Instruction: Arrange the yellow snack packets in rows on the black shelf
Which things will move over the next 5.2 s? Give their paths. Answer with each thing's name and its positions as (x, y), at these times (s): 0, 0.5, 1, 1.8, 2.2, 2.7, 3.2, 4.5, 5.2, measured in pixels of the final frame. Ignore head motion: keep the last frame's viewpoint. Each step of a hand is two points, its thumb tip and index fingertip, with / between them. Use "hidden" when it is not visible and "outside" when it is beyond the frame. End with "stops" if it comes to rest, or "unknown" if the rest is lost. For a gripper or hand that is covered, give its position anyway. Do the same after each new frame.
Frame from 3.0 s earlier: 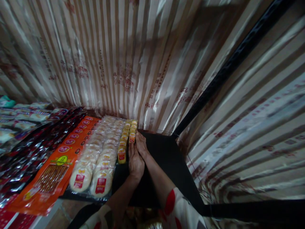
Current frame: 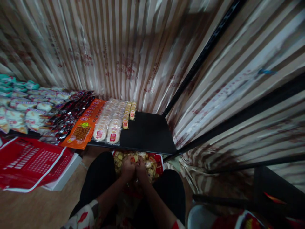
yellow snack packet: (135, 160) (143, 156) (141, 151) (136, 139) (138, 125) (134, 116) stops
left hand: (133, 163)/(134, 157) (134, 164)/(138, 156) (135, 157)/(136, 148) (133, 138)/(138, 133) (136, 133)/(137, 127) (135, 123)/(135, 119) (135, 120)/(135, 118) (127, 167)/(129, 164) (135, 156)/(135, 151)
right hand: (134, 162)/(134, 157) (144, 157)/(145, 156) (143, 150)/(147, 147) (136, 142)/(137, 140) (137, 126)/(139, 125) (135, 120)/(136, 119) (134, 119)/(134, 117) (135, 167)/(131, 165) (137, 163)/(137, 157)

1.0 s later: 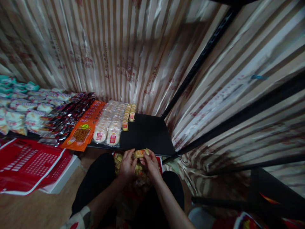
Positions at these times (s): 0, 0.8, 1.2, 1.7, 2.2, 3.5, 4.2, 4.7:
yellow snack packet: (141, 153) (136, 141) (137, 126) (134, 117) stops
yellow snack packet: hidden hidden hidden hidden hidden hidden (136, 159) (136, 152)
left hand: (135, 159)/(136, 150) (133, 140)/(137, 134) (136, 135)/(137, 129) (135, 125)/(135, 121) (134, 122)/(134, 120) (127, 169)/(129, 166) (135, 158)/(135, 153) (133, 150)/(133, 148)
right hand: (143, 152)/(146, 149) (136, 143)/(137, 142) (137, 128)/(139, 127) (135, 121)/(135, 121) (134, 121)/(134, 119) (135, 169)/(131, 167) (137, 164)/(137, 159) (141, 154)/(140, 153)

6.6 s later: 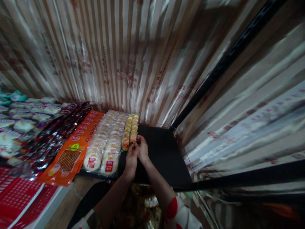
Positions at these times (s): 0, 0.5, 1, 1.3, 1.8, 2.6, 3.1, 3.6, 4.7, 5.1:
yellow snack packet: hidden hidden hidden (150, 203) (149, 202) (146, 198) (141, 192) (136, 183) (132, 143) (132, 142)
left hand: (136, 150)/(135, 143) (136, 151)/(137, 145) (144, 190)/(150, 191) (148, 211)/(152, 202) (144, 211)/(147, 200) (138, 204)/(143, 198) (130, 194)/(138, 190) (129, 178)/(137, 177) (132, 156)/(131, 148) (133, 158)/(133, 150)
right hand: (135, 143)/(136, 137) (137, 144)/(138, 139) (153, 179)/(151, 174) (160, 202)/(157, 192) (156, 206)/(153, 193) (158, 197)/(157, 190) (151, 194)/(153, 187) (137, 191)/(136, 184) (134, 148)/(135, 146) (134, 147)/(135, 145)

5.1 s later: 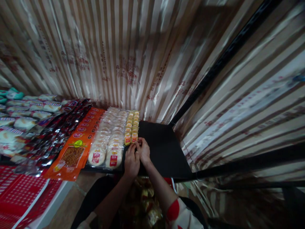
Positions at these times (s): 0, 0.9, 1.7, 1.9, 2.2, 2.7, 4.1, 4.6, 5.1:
left hand: (136, 152)/(136, 145) (136, 148)/(135, 141) (138, 147)/(137, 140) (139, 147)/(137, 139) (139, 147)/(137, 140) (138, 147)/(137, 140) (140, 207)/(145, 207) unknown
right hand: (136, 142)/(137, 140) (137, 141)/(136, 141) (142, 126)/(140, 122) (140, 124)/(137, 120) (141, 121)/(139, 118) (145, 127)/(141, 124) (153, 214)/(149, 202) (152, 226)/(148, 215) (152, 207)/(154, 203)

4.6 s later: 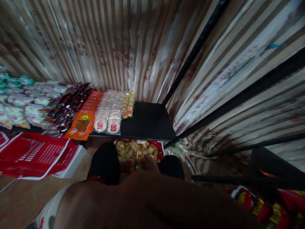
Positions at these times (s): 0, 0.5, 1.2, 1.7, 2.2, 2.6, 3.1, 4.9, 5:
yellow snack packet: hidden (148, 153) (144, 140) (144, 134) (144, 125) (147, 122) (146, 117) (137, 99) (137, 99)
right hand: (144, 168)/(141, 163) (142, 154)/(144, 152) (143, 143)/(145, 141) (149, 131)/(149, 127) (151, 122)/(149, 119) (153, 120)/(153, 118) (147, 118)/(146, 116) (147, 106)/(147, 105) (149, 114)/(149, 112)

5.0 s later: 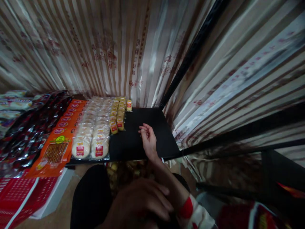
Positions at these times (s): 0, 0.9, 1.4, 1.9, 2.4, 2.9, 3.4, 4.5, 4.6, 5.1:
yellow snack packet: hidden hidden (140, 190) (143, 140) (136, 115) (131, 107) (130, 106) stops
left hand: (143, 214)/(148, 197) (135, 189)/(137, 188) (134, 187)/(142, 185) (138, 147)/(141, 139) (136, 122)/(138, 119) (133, 114)/(133, 111) (132, 113)/(131, 110) (137, 137)/(140, 133) (139, 148)/(143, 143) (130, 175)/(133, 165)
right hand: (145, 129)/(144, 125) (144, 190)/(140, 182) (143, 189)/(139, 178) (143, 142)/(143, 138) (138, 119)/(138, 116) (133, 111)/(133, 109) (131, 110)/(132, 105) (141, 131)/(139, 125) (144, 139)/(140, 134) (145, 167)/(141, 163)

